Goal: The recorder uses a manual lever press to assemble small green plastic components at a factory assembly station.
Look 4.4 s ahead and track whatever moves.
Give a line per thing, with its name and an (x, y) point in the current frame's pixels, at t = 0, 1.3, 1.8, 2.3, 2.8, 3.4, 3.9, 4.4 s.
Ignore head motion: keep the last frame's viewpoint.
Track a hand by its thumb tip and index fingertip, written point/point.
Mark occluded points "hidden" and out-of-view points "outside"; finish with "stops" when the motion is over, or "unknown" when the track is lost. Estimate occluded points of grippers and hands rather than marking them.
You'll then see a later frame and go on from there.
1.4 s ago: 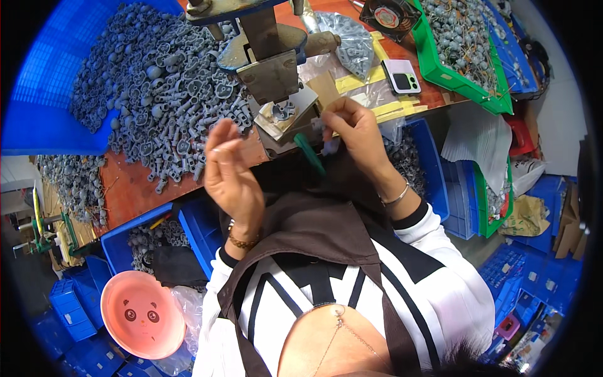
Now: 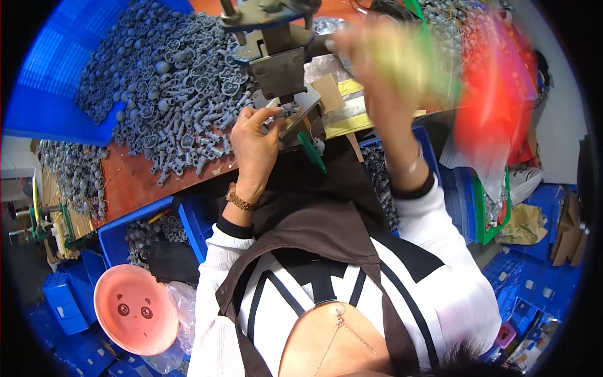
gold press lever with red knob: (415, 68) (316, 8) stops
grey plastic shell half: hidden hidden (272, 113) (287, 108) stops
grey plastic shell half: hidden hidden hidden hidden (222, 118) (267, 125) (294, 148) (287, 142)
grey ball on cord: hidden (466, 69) (488, 54) (472, 41) (403, 68) (288, 130) (302, 143) (297, 135)
left hand: (278, 122)/(278, 110) (198, 122)/(192, 116) (272, 129)/(267, 120) (289, 121)/(290, 111) (231, 123)/(235, 112) (257, 126)/(257, 120) (291, 145)/(293, 134) (292, 143)/(289, 128)
right hand: (334, 55)/(336, 54) (468, 61)/(472, 62) (489, 36)/(492, 38) (528, 29)/(516, 16) (359, 144)/(348, 143) (301, 138)/(311, 143) (306, 133)/(302, 141) (302, 132)/(300, 122)

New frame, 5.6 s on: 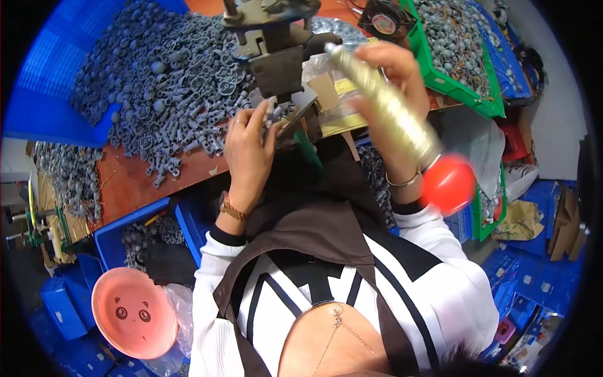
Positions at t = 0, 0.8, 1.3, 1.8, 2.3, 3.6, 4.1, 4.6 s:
gold press lever with red knob: (391, 111) (319, 9) stops
grey plastic shell half: (282, 111) (425, 176) hidden hidden hidden hidden hidden hidden
grey plastic shell half: (273, 117) (425, 176) hidden hidden hidden hidden hidden hidden
grey plastic shell half: hidden hidden hidden hidden hidden (263, 121) (267, 126) (293, 134)
grey ball on cord: hidden hidden (456, 72) (479, 43) (482, 64) (284, 133) (286, 136) (295, 134)
left hand: (273, 128)/(268, 110) (223, 115)/(213, 94) (233, 106)/(230, 95) (291, 115)/(289, 105) (285, 118)/(296, 106) (254, 128)/(254, 118) (255, 128)/(256, 119) (289, 143)/(291, 131)
right hand: (338, 89)/(359, 73) (455, 165)/(458, 166) (459, 68)/(461, 67) (483, 29)/(484, 29) (513, 41)/(506, 26) (301, 143)/(309, 147) (303, 147)/(312, 152) (300, 139)/(301, 148)

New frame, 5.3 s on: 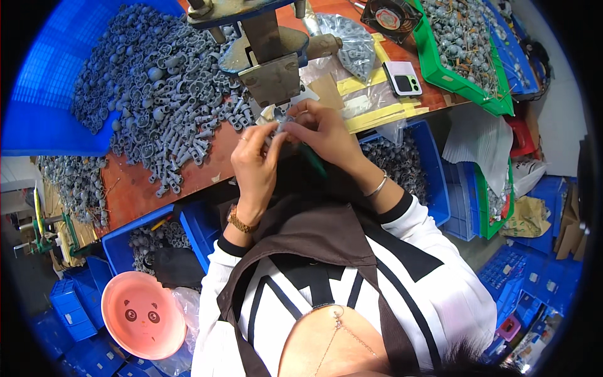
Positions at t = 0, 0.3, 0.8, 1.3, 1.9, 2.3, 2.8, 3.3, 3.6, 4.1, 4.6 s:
gold press lever with red knob: (310, 18) (310, 18) (419, 74) (312, 1) stops
grey plastic shell half: hidden hidden hidden hidden (199, 103) (264, 120) (283, 112) (284, 117) stops
left hand: (284, 136)/(277, 125) (277, 123)/(273, 114) (278, 123)/(275, 114) (219, 105)/(214, 98) (208, 100)/(203, 99) (260, 130)/(249, 113) (281, 122)/(263, 108) (220, 118)/(219, 111) (200, 113)/(194, 102) (302, 109)/(297, 103) (287, 156)/(286, 135)
right hand: (289, 127)/(289, 120) (297, 124)/(302, 120) (327, 64)/(329, 63) (300, 134)/(305, 124) (480, 92)/(483, 94) (503, 17)/(501, 23) (524, 18)/(518, 9) (485, 3)/(484, 2) outside (422, 87)/(413, 82) (331, 179)/(333, 180)

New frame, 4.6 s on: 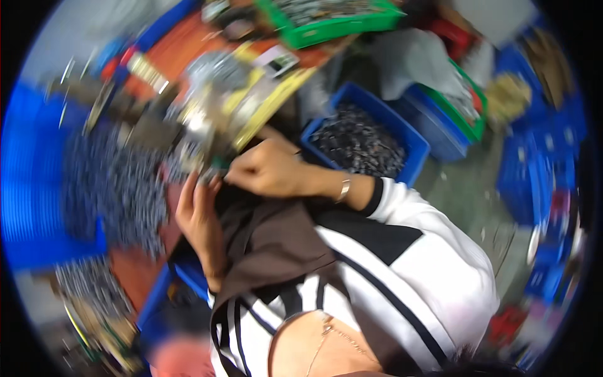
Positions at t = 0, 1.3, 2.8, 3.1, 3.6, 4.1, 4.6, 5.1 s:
grey plastic shell half: (209, 175) (205, 167) (193, 156) (206, 161) hidden hidden hidden hidden
grey ball on cord: hidden (207, 165) (197, 154) (208, 160) hidden hidden hidden hidden
grey plastic shell half: hidden hidden hidden hidden hidden (142, 194) (183, 149) (183, 152)
grey ball on cord: hidden hidden hidden hidden hidden (316, 22) outside outside
left hand: (202, 182)/(198, 169) (190, 181)/(172, 171) (157, 219)/(130, 230) (160, 221)/(134, 236) (135, 226)/(125, 232) (153, 205)/(145, 199) (203, 159)/(197, 154) (149, 180)/(141, 174)
right hand: (232, 178)/(243, 178) (206, 162)/(207, 159) (210, 146)/(207, 137) (220, 157)/(219, 150) (351, 68)/(354, 67) (314, 13)/(318, 12) outside outside

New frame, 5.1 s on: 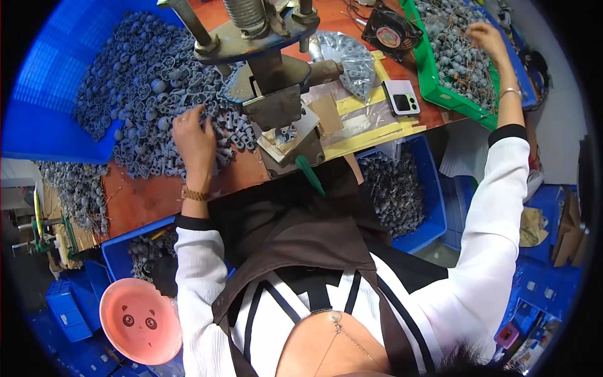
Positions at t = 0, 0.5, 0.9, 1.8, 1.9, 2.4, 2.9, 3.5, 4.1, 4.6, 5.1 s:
grey plastic shell half: (285, 135) (285, 135) (285, 135) (285, 135) (285, 135) (281, 134) (285, 132) (279, 136) (368, 169) hidden hidden
grey plastic shell half: hidden (183, 118) (277, 146) (306, 152) (300, 149) (277, 137) (281, 134) (277, 137) (366, 168) hidden hidden
grey ball on cord: (465, 40) (493, 85) (346, 156) (309, 153) (302, 150) (285, 142) (291, 144) (284, 144) (373, 169) hidden hidden
grey plastic shell half: hidden hidden hidden hidden hidden hidden hidden hidden hidden (200, 119) (271, 141)
grey ball on cord: hidden hidden hidden hidden hidden hidden hidden hidden hidden (482, 95) (466, 107)
left hand: (208, 119)/(202, 107) (191, 119)/(187, 113) (268, 152)/(269, 138) (246, 154)/(247, 146) (239, 154)/(232, 142) (274, 147)/(267, 140) (281, 144)/(277, 134) (266, 152)/(270, 138) (232, 138)/(224, 110) (208, 120)/(204, 111) (273, 148)/(261, 133)
right hand: (477, 26)/(475, 22) (540, 57)/(533, 48) (356, 147)/(357, 145) (314, 159)/(312, 143) (312, 153)/(308, 138) (298, 147)/(298, 137) (317, 14)/(304, 14) (310, 142)/(315, 134) (390, 149)/(390, 151) (488, 98)/(489, 99) (495, 31)/(490, 34)

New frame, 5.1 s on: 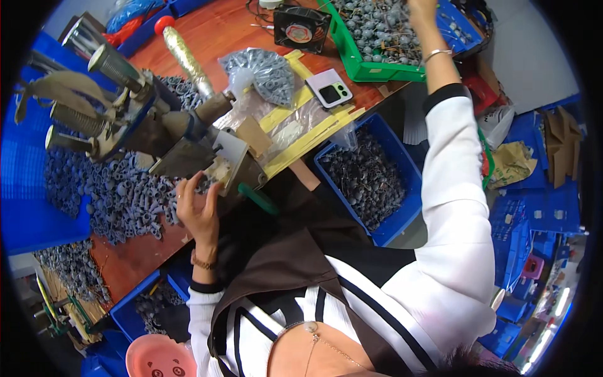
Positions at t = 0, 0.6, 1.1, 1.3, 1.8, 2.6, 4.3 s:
gold press lever with red knob: (186, 58) (186, 58) (186, 58) (186, 58) (186, 58) (186, 58) (208, 76)
grey plastic shell half: (207, 182) (217, 171) stops
grey plastic shell half: hidden hidden (166, 170) (159, 181) (201, 183) (186, 208) (214, 176)
grey ball on cord: (396, 71) (356, 113) (304, 153) (337, 219) (223, 187) hidden hidden
left hand: (217, 184)/(202, 175) (182, 176)/(170, 167) (163, 174)/(161, 174) (156, 189)/(154, 176) (199, 196)/(182, 182) (176, 213)/(174, 201) (221, 180)/(212, 174)
right hand: outside (437, 39)/(419, 51) (313, 158)/(307, 168) (268, 180)/(266, 181) (236, 191)/(242, 189) (237, 185)/(238, 173) (202, 89)/(204, 72)

